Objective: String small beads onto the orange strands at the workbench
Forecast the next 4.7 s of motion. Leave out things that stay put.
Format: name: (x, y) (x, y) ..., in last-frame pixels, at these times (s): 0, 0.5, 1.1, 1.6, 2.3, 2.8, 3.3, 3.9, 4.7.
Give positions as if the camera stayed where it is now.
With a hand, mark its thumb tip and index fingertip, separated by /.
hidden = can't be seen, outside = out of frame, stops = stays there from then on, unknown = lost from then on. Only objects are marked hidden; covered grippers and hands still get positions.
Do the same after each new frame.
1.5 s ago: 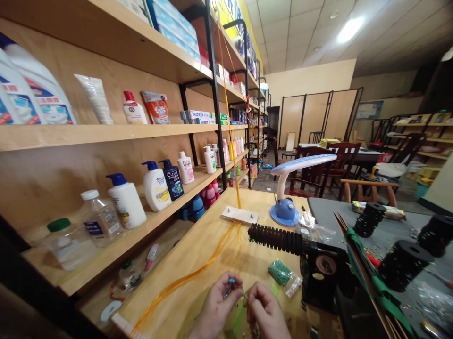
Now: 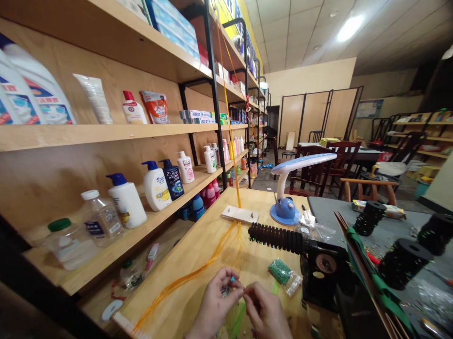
beaded strand with turquoise bead: (231, 282) (230, 278) (217, 262) (229, 269) (240, 291) (239, 284) (239, 286) (231, 278) (243, 287)
left hand: (247, 288)/(238, 280) (242, 283)/(237, 278) (230, 264)/(225, 263) (242, 273)/(236, 271) (252, 303)/(251, 292) (249, 292)/(246, 291) (247, 290)/(246, 294) (245, 279)/(240, 287) (249, 288)/(249, 297)
right hand: (245, 294)/(243, 304) (244, 296)/(247, 301) (248, 298)/(251, 300) (241, 294)/(241, 296) (256, 280)/(257, 292) (256, 281)/(258, 291) (257, 281)/(257, 294) (253, 281)/(256, 294) (250, 285)/(245, 297)

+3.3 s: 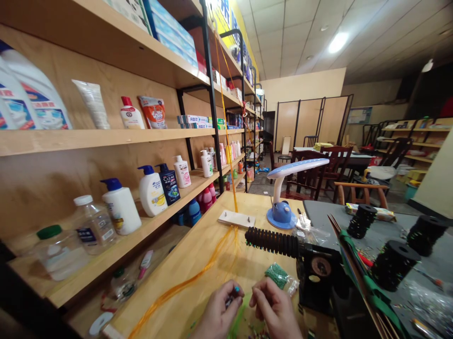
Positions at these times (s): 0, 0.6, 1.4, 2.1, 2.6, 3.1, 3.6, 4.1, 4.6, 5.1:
beaded strand with turquoise bead: (236, 292) (228, 284) (239, 293) (237, 290) (236, 292) (224, 293) (225, 300) (227, 294) (232, 295) (238, 300)
orange-handled thread snips: hidden hidden hidden hidden hidden outside outside (252, 311) (249, 311) (254, 309)
left hand: (243, 296)/(243, 300) (241, 285)/(237, 293) (246, 294)/(246, 303) (246, 294)/(241, 301) (245, 297)/(238, 303) (237, 298)/(232, 305) (237, 305)/(234, 312) (239, 297)/(235, 306) (244, 296)/(238, 306) (249, 301)/(242, 312)
right hand: (253, 286)/(254, 300) (250, 286)/(253, 300) (246, 290)/(242, 304) (244, 293)/(248, 304) (242, 306)/(247, 313) outside outside (251, 310)/(251, 325) (248, 312)/(243, 308) (251, 314)/(245, 306)

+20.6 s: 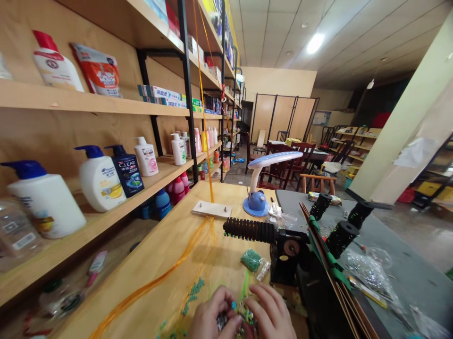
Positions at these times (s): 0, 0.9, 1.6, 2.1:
right hand: (252, 316)/(246, 303) (249, 318)/(244, 316) (247, 318)/(245, 325) (247, 318)/(243, 325)

